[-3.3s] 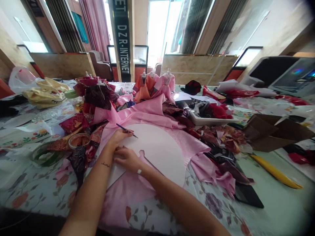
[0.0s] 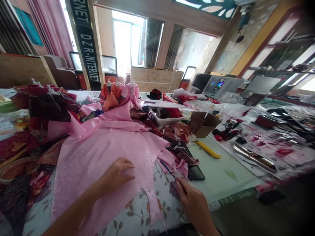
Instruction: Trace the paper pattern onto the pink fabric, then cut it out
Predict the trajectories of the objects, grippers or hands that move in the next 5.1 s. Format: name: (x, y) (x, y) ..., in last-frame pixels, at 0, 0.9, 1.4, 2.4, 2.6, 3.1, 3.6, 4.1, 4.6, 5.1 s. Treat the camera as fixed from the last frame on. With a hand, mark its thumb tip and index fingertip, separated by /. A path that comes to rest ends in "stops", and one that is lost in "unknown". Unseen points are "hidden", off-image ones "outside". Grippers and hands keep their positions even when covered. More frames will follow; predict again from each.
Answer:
large pink satin fabric: (108, 154) (103, 147) (103, 149) (103, 150) (103, 151) (110, 151) (102, 152) (100, 149) (100, 151) (99, 151)
red-handled scissors: hidden hidden (168, 160) (168, 157) (172, 149) (170, 150) (138, 157) (141, 161) (138, 167) (143, 161)
left hand: (135, 178)/(137, 169) (124, 162)/(122, 165) (124, 162)/(122, 165) (128, 164)/(131, 162) (125, 159)/(126, 151) (113, 151)/(112, 142) (92, 149)/(88, 147) (110, 150)/(113, 144) (122, 161)/(113, 148) (116, 153)/(115, 146)
right hand: (176, 181)/(173, 177) (164, 146)/(164, 150) (170, 144)/(169, 145) (169, 153)/(173, 156) (170, 146)/(172, 147) (168, 145)/(166, 146) (142, 159)/(139, 156) (142, 161)/(142, 158) (142, 170)/(139, 168) (137, 162)/(143, 162)

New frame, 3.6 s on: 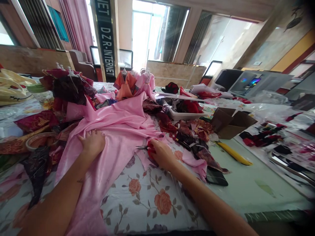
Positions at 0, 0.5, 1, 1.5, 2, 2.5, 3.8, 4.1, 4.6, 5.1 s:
large pink satin fabric: (112, 139) (111, 135) (111, 137) (110, 136) (111, 137) (111, 139) (119, 144) (119, 142) (120, 143) (117, 143)
red-handled scissors: (149, 149) (152, 153) (148, 159) (154, 152) (146, 161) (157, 149) (160, 157) (158, 157) (154, 153) (156, 151)
left hand: (104, 134)/(100, 133) (121, 137)/(124, 132) (132, 150)/(123, 136) (126, 141)/(126, 134) (132, 156)/(135, 143) (136, 167)/(134, 163) (154, 139)/(160, 140) (156, 139)/(147, 147) (126, 127)/(120, 133) (138, 134)/(140, 135)
right hand: (152, 152)/(150, 148) (153, 153)/(153, 150) (152, 162)/(149, 160) (148, 153)/(154, 154) (150, 166)/(148, 164) (149, 148)/(156, 150) (150, 159)/(157, 156) (150, 158)/(154, 155) (149, 156)/(153, 154) (147, 154)/(153, 152)

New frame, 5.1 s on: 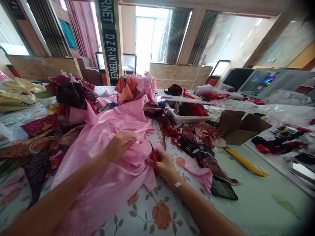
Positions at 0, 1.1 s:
left hand: (135, 139)/(138, 140) (143, 154)/(138, 154)

